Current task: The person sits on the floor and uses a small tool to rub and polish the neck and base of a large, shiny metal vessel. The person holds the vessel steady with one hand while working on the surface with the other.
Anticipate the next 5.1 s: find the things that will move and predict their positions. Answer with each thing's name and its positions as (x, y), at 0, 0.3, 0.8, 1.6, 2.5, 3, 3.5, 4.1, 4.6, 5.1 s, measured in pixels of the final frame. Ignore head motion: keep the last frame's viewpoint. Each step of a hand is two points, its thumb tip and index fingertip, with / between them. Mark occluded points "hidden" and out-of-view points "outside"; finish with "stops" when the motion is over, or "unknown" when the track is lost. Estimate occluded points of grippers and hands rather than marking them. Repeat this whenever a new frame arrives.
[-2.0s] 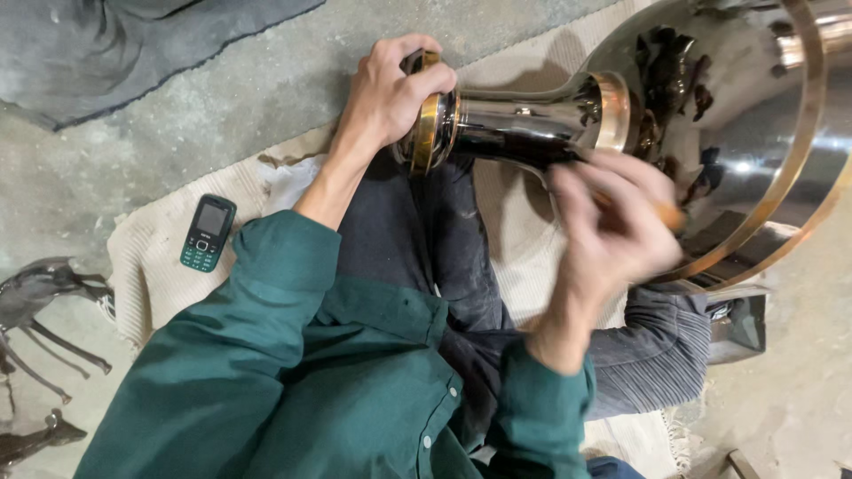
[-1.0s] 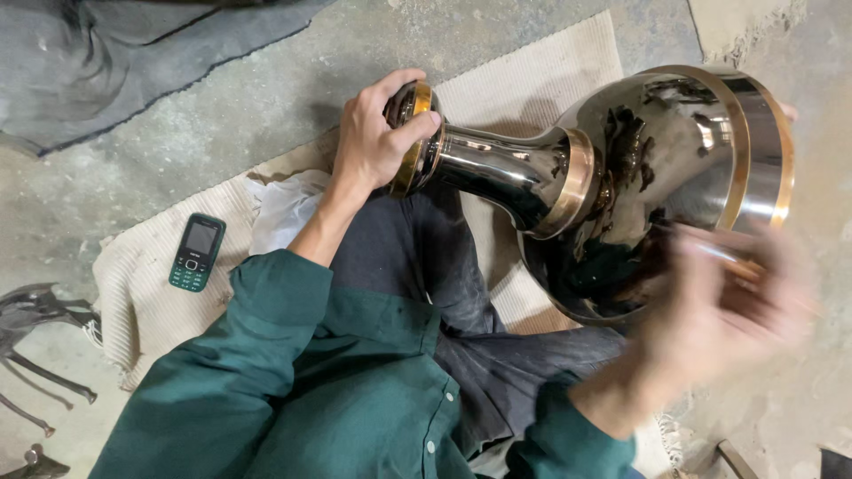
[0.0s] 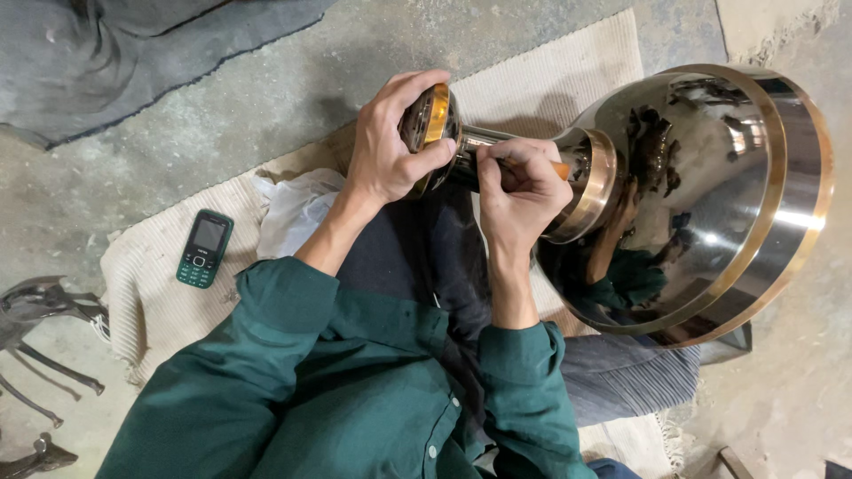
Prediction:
small orange-handled hand tool: (522, 164) (522, 163) (520, 164) (520, 167) (516, 171) (515, 178) (515, 180) (513, 183) (681, 319) (719, 352)
left hand: (449, 147)/(442, 75) (450, 147)/(443, 75) (448, 145)/(441, 78) (444, 137)/(440, 75) (443, 131)/(438, 93) (446, 132)/(444, 90) (446, 129)/(443, 93) (448, 124)/(443, 88) (448, 130)/(439, 77) (446, 124)/(435, 61)
right hand: (483, 150)/(492, 152) (482, 149)/(490, 153) (481, 154)/(490, 158) (477, 157)/(487, 164) (472, 161)/(482, 173) (472, 165)/(481, 175) (474, 167)/(482, 178) (471, 170)/(477, 183) (655, 270)/(681, 274) (709, 300)/(688, 339)

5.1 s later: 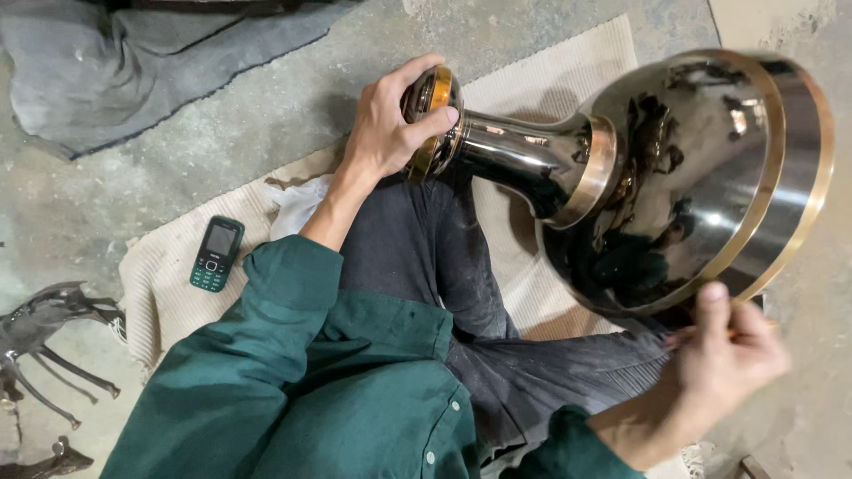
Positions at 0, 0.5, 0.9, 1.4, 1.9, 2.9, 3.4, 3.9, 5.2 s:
large shiny metal vase with gold bands: (655, 181) (656, 164) (649, 162) (650, 164) (649, 163) (650, 160) (651, 159) (654, 158) (656, 187)
small orange-handled hand tool: (728, 334) (611, 186) (522, 140) (522, 143) (518, 148) (518, 152) (515, 154) (513, 158) hidden
left hand: (449, 117)/(437, 61) (449, 106)/(429, 56) (449, 103)/(429, 60) (450, 101)/(431, 64) (447, 103)/(435, 76) (449, 97)/(436, 69) (447, 97)/(436, 76) (448, 96)/(438, 78) (461, 122)/(434, 82)
right hand: (715, 282)/(697, 323) (567, 163)/(585, 152) (480, 131)/(487, 135) (476, 135)/(484, 140) (472, 138)/(481, 148) (474, 140)/(482, 150) (475, 144)/(480, 155) (471, 147)/(475, 157) (781, 213)/(797, 218)

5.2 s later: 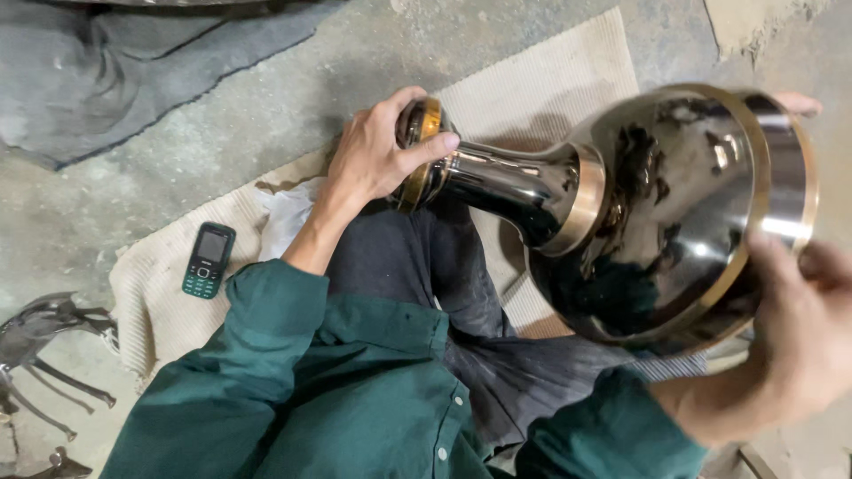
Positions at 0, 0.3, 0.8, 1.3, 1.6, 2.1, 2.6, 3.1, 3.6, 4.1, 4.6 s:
large shiny metal vase with gold bands: (639, 209) (641, 181) (637, 175) (635, 176) (637, 176) (636, 174) (635, 173) (637, 171) (639, 173) (641, 169) (644, 168)
small orange-handled hand tool: hidden (788, 230) (508, 145) (507, 144) (511, 146) (509, 150) (508, 155) (507, 158) (507, 162) stops
left hand: (447, 148)/(420, 106) (441, 144)/(419, 83) (436, 139)/(417, 85) (437, 136)/(418, 81) (437, 135)/(420, 83) (432, 136)/(417, 86) (434, 130)/(421, 84) (435, 127)/(425, 96) (434, 128)/(425, 99) (433, 123)/(423, 87) (434, 120)/(426, 100)
right hand: (760, 233)/(776, 236) (719, 195)/(773, 179) (476, 144)/(488, 123) (470, 140)/(477, 135) (469, 146)/(476, 144) (469, 149)/(475, 147) (467, 155)/(473, 155) (465, 155)/(472, 159) (464, 158)/(472, 164) stops

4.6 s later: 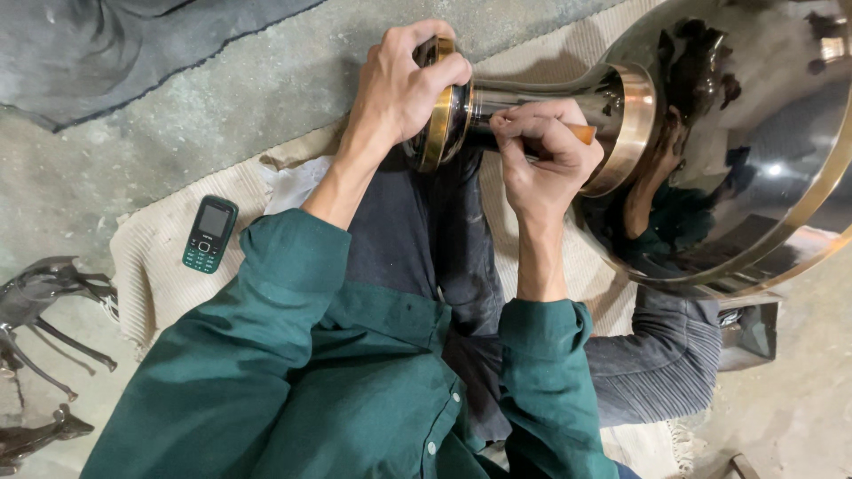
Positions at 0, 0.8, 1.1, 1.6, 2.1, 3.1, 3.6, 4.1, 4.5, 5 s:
large shiny metal vase with gold bands: (699, 133) (697, 135) (697, 134) (709, 136) (694, 176) (722, 108) (722, 109) (719, 112) stops
small orange-handled hand tool: (545, 128) (539, 138) (537, 140) (801, 324) (715, 232) (564, 69) (566, 73) (563, 77) (558, 80) (553, 86)
left hand: (461, 75)/(452, 53) (461, 71)/(450, 65) (459, 70)/(447, 67) (466, 85)/(450, 30) (472, 81)/(452, 40) (479, 51)/outside (480, 49)/outside (477, 51)/outside (474, 49)/(464, 2) (470, 49)/(464, 10)
right hand: (494, 120)/(504, 128) (493, 128)/(499, 139) (492, 131)/(498, 142) (778, 259)/(816, 266) outside (519, 64)/(526, 55) (518, 67)/(525, 66) (514, 76)/(519, 73) (512, 77)/(517, 76) (508, 80)/(514, 79)

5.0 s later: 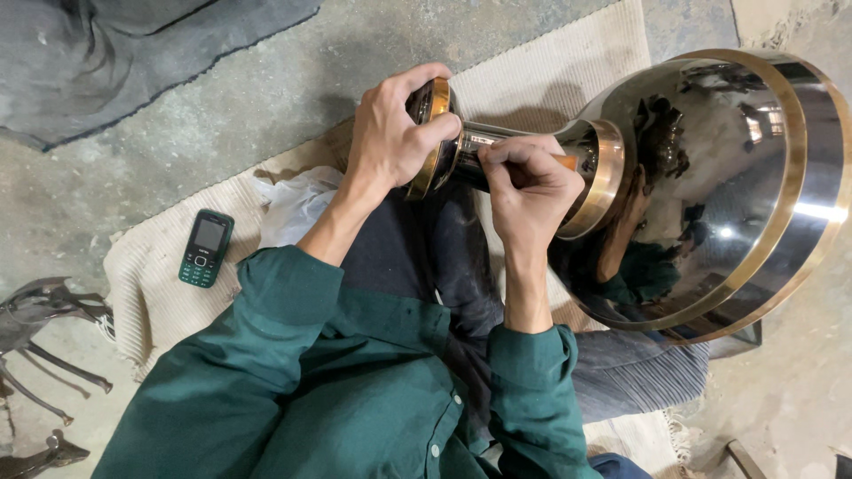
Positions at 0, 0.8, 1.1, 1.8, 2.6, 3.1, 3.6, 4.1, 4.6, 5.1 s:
left hand: (452, 126)/(447, 84) (453, 125)/(446, 80) (451, 126)/(446, 81) (451, 121)/(443, 80) (457, 133)/(440, 67) stops
right hand: (486, 149)/(491, 151) (487, 152)/(493, 157) (483, 151)/(491, 158) (481, 163)/(486, 170) (497, 144)/(504, 147) (494, 140)/(502, 145) (494, 141)/(501, 145) (493, 143)/(502, 145) (493, 146)/(499, 152) (494, 149)/(500, 155)

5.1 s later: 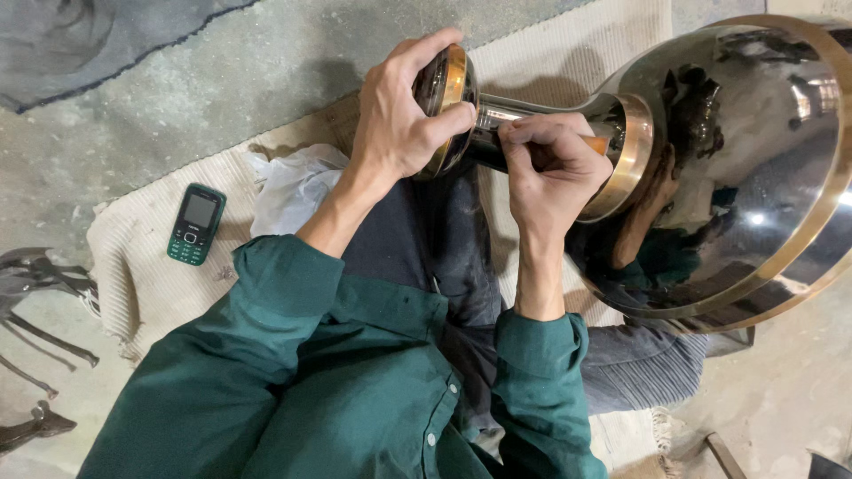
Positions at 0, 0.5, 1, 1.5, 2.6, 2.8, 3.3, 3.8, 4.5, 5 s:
large shiny metal vase with gold bands: (692, 166) (689, 167) (688, 165) (688, 163) (694, 160) (696, 162) (720, 145) (706, 164) (701, 140) (704, 140)
small orange-handled hand tool: (555, 140) (552, 144) (551, 146) (548, 146) (542, 155) (554, 161) (698, 330) outside (563, 94) (562, 98)
left hand: (468, 114)/(453, 32) (466, 112)/(451, 32) (467, 106)/(456, 42) (464, 101)/(453, 29) (464, 93)/(453, 52) (465, 96)/(453, 44) (462, 135)/(453, 14) (466, 100)/(445, 6) (472, 86)/outside (471, 86)/outside
right hand: (508, 128)/(515, 134) (504, 130)/(512, 141) (501, 131)/(508, 143) (497, 132)/(506, 143) (491, 144)/(496, 156) (505, 152)/(520, 153) (700, 289)/(707, 282) outside (514, 82)/(524, 77) (511, 91)/(520, 83)

